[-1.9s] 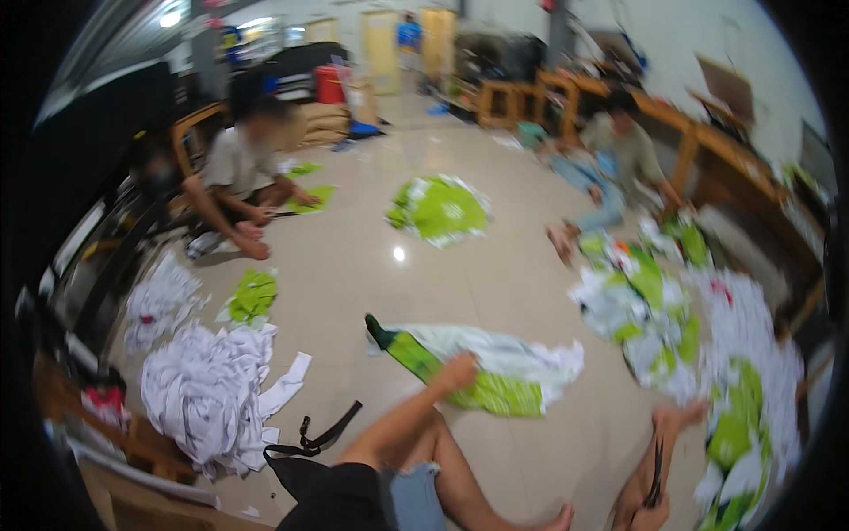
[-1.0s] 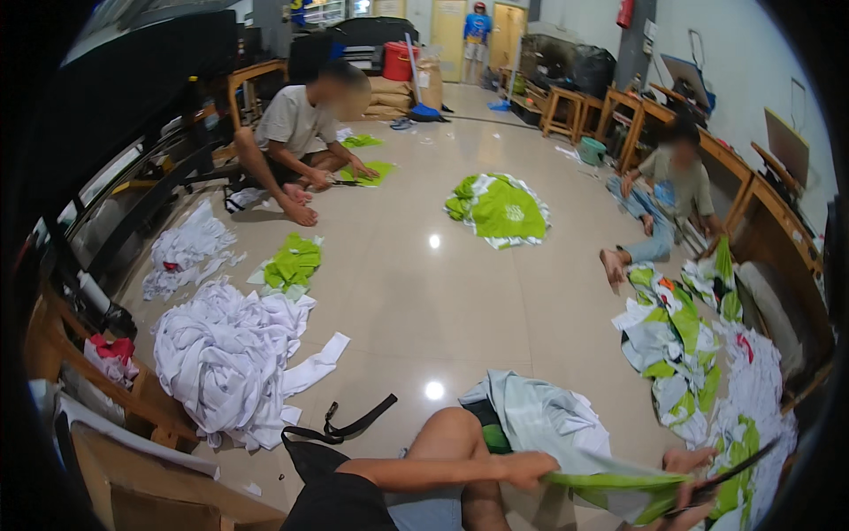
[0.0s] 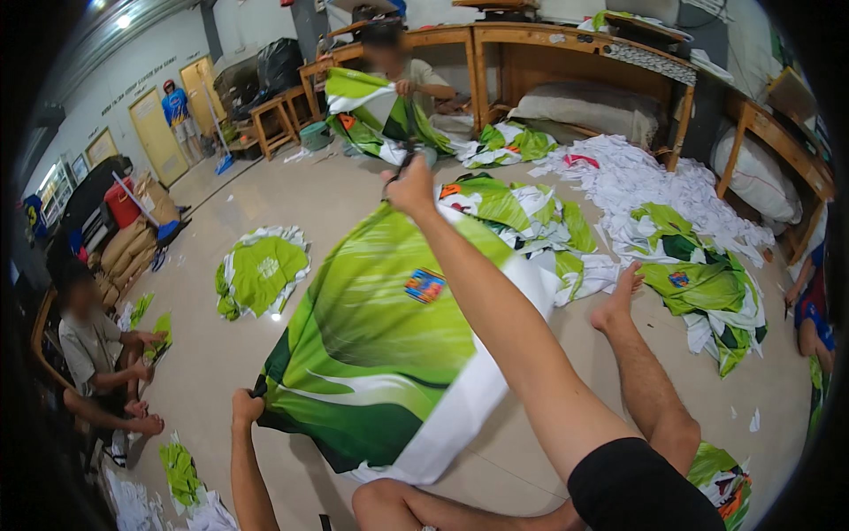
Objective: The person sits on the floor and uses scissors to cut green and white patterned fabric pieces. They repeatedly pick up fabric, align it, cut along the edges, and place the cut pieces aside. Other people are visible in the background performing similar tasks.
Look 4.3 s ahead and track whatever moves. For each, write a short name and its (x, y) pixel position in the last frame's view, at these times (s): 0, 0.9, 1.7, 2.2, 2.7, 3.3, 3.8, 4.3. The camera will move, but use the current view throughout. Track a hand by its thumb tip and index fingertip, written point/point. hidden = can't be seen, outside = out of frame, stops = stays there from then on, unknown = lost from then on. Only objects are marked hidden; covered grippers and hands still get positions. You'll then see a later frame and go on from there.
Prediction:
green patterned jersey fabric panel: (398, 339) (274, 398) (328, 402) (334, 408) (353, 407) (362, 367) (352, 393) (356, 400)
black scissors: (401, 170) (425, 393) (471, 377) (478, 374) (510, 366) (482, 389) (501, 406) (542, 469)
left hand: (257, 405)/(255, 404) (405, 422)/(379, 399) (452, 375)/(425, 353) (384, 457)/(341, 425) (392, 329)/(364, 306) (393, 408)/(355, 378) (365, 481)/(313, 452) (490, 442)/(485, 437)
right hand: (382, 180)/(404, 172) (427, 417)/(430, 402) (476, 402)/(478, 389) (490, 392)/(490, 377) (511, 385)/(516, 370) (492, 400)/(494, 378) (511, 426)/(519, 405) (543, 476)/(557, 479)

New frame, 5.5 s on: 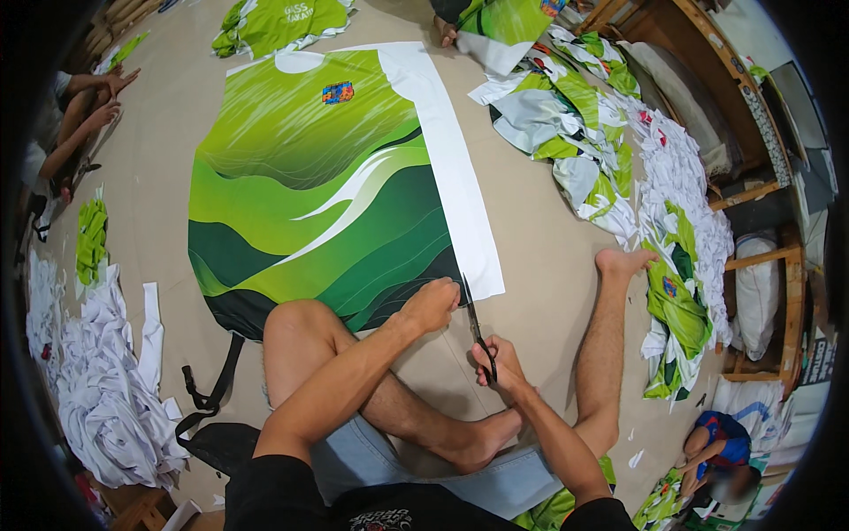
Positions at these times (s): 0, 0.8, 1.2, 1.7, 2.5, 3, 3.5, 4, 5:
black scissors: (476, 332) (479, 339) (479, 332) (475, 312) (469, 282) (462, 256) (457, 230) (452, 207) (438, 167)
right hand: (473, 344)/(478, 353) (472, 355)/(482, 362) (478, 344)/(483, 356) (473, 324)/(477, 336) (467, 290)/(474, 310) (463, 263)/(469, 284) (455, 234)/(462, 258) (450, 206)/(458, 235) (431, 166)/(446, 195)

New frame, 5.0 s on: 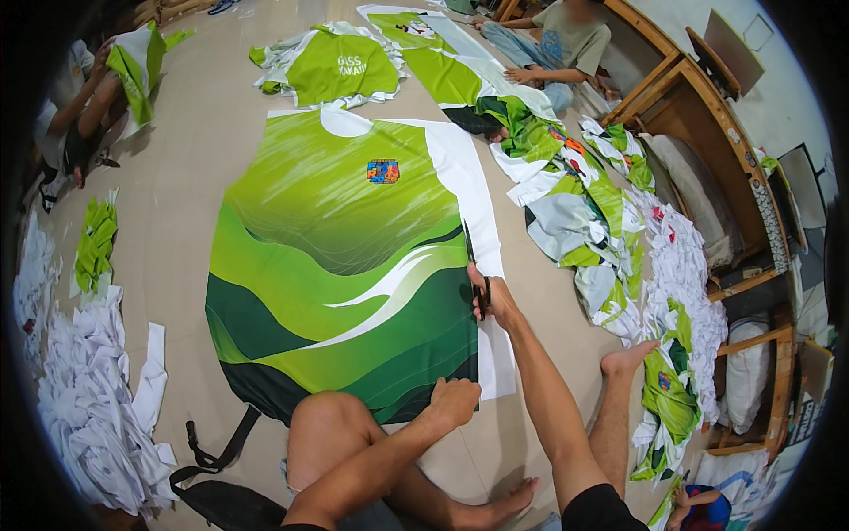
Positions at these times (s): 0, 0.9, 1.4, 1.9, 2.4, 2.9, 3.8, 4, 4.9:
green patterned jersey fabric panel: (352, 265) (352, 261) (349, 265) (387, 300) (384, 295) (365, 296) (360, 294) (374, 295) (371, 300)
black scissors: (474, 268) (470, 231) (484, 249) (519, 413) (536, 313) (524, 294) (509, 383) (513, 399) (516, 376)
left hand: (465, 405)/(467, 401) (463, 406)/(467, 404) (456, 373)/(462, 356) (459, 429)/(448, 414) (449, 365)/(445, 318) (445, 378)/(437, 319) (466, 374)/(467, 371) stops
right hand: (468, 268)/(475, 295) (464, 225)/(469, 254) (477, 272)/(491, 269) (514, 431)/(521, 421) (529, 339)/(538, 331) (524, 315)/(531, 310) (502, 409)/(510, 400) (518, 414)/(511, 421) (518, 388)/(522, 393)

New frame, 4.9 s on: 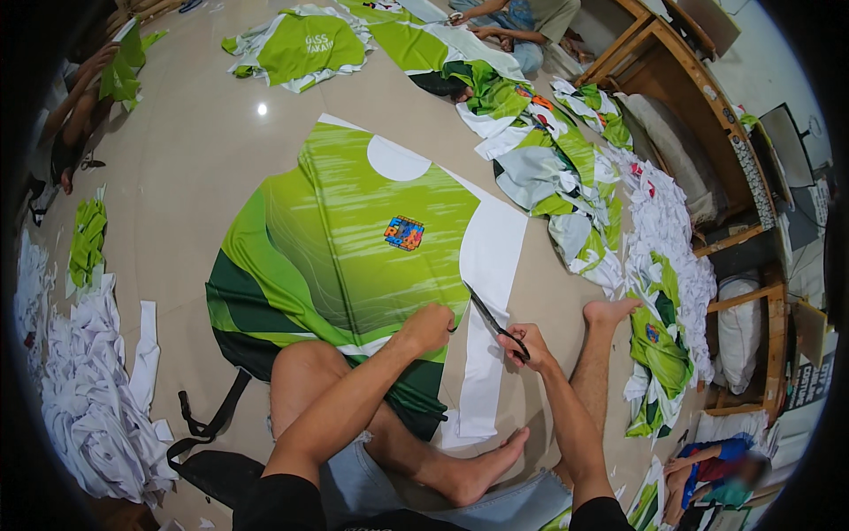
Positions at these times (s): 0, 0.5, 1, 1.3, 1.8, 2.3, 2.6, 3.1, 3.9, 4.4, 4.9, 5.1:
black scissors: (495, 325) (487, 322) (477, 317) (468, 314) (457, 304) (456, 279) (451, 276) (458, 258) (473, 233) (497, 207) (485, 342) (474, 404)
long white fabric strip: (486, 319) (486, 318) (488, 313) (488, 308) (488, 309) (487, 308) (488, 308) (490, 307) (490, 296) (483, 307) (485, 337) (489, 378)
left hand: (441, 330)/(449, 327) (441, 332)/(448, 327) (443, 333)/(449, 327) (440, 333)/(445, 327) (441, 334)/(435, 323) (428, 322)/(428, 317) (424, 318)/(426, 313) (424, 315)/(425, 309) (425, 316)/(422, 308) (422, 316)/(422, 310) (412, 307)/(416, 300) (416, 296)/(422, 284)
right hand: (498, 338)/(503, 343) (488, 331)/(492, 344) (476, 325)/(479, 340) (464, 319)/(468, 335) (456, 293)/(457, 319) (457, 270)/(448, 300) (448, 261)/(444, 290) (455, 243)/(448, 270) (473, 221)/(463, 246) (483, 205)/(486, 220) (475, 377)/(497, 353) (470, 426)/(484, 409)

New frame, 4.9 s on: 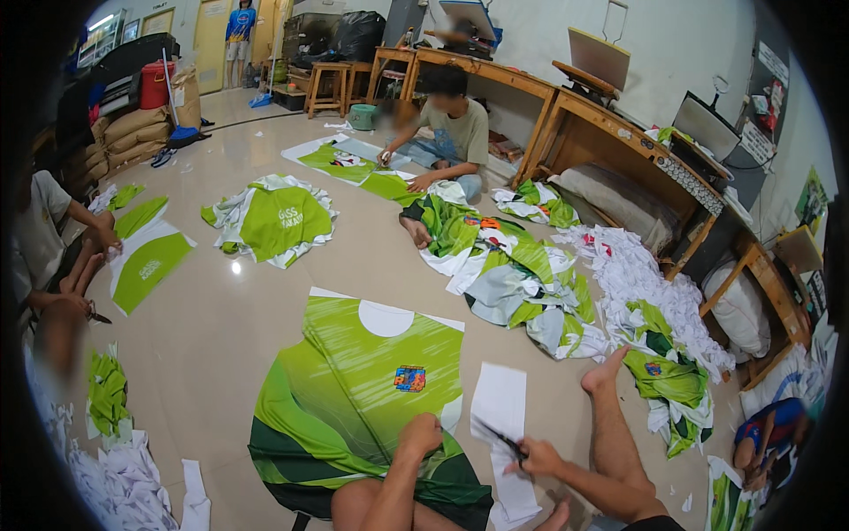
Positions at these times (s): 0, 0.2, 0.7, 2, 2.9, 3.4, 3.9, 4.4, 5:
green patterned jersey fabric panel: (365, 401) (374, 400) (363, 397) (387, 414) (383, 418) stops
black scissors: (507, 442) (515, 494) (725, 305) (536, 454) (534, 450) (528, 443) (521, 433) (514, 424) (510, 416)
long white fabric strip: (504, 438) (520, 468) (675, 254) hidden hidden hidden hidden hidden hidden
left hand: (435, 434)/(436, 427) (435, 424)/(438, 413) (427, 421)/(429, 407) (491, 450)/(491, 446) stops
right hand: (508, 472)/(520, 447) (518, 512)/(526, 494) (724, 297)/(721, 303) (542, 463)/(546, 469) (532, 454)/(539, 461) (527, 447)/(533, 454) (520, 439)/(528, 446) (513, 430)/(521, 438) (506, 424)/(516, 426)

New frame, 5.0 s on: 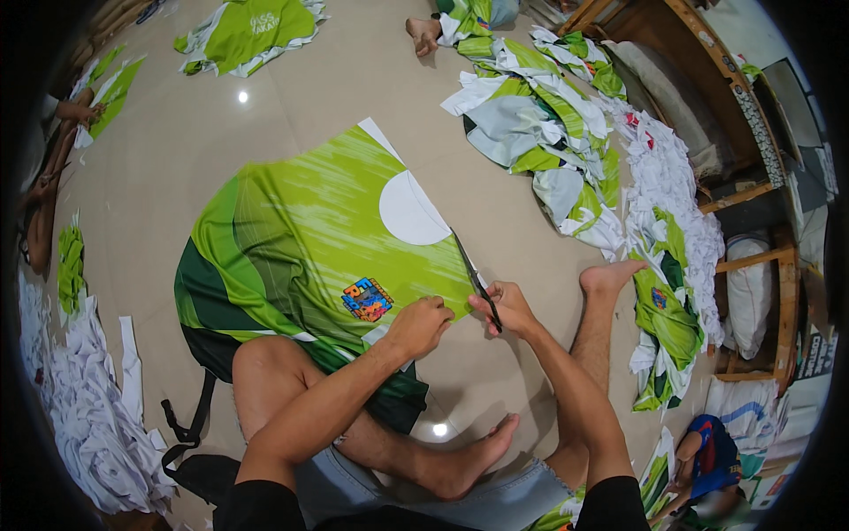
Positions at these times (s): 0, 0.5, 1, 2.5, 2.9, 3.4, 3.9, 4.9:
green patterned jersey fabric panel: (318, 259) (309, 275) stops
black scissors: (480, 287) (504, 303) (492, 313) (491, 308) (489, 307) (489, 312) (481, 319) (469, 332)
left hand: (447, 325)/(449, 320) (425, 365)/(427, 364) (415, 381)/(415, 380) (437, 367)/(437, 358) (437, 369)/(439, 359) (436, 373)/(440, 358) (439, 368)/(440, 358) (440, 365)/(442, 360)
right hand: (471, 298)/(484, 302) (516, 318)/(518, 320) (513, 326)/(511, 318) (513, 318)/(511, 313) (512, 317)/(515, 312) (510, 324)/(510, 318) (501, 332)/(502, 326) (479, 349)/(487, 344)

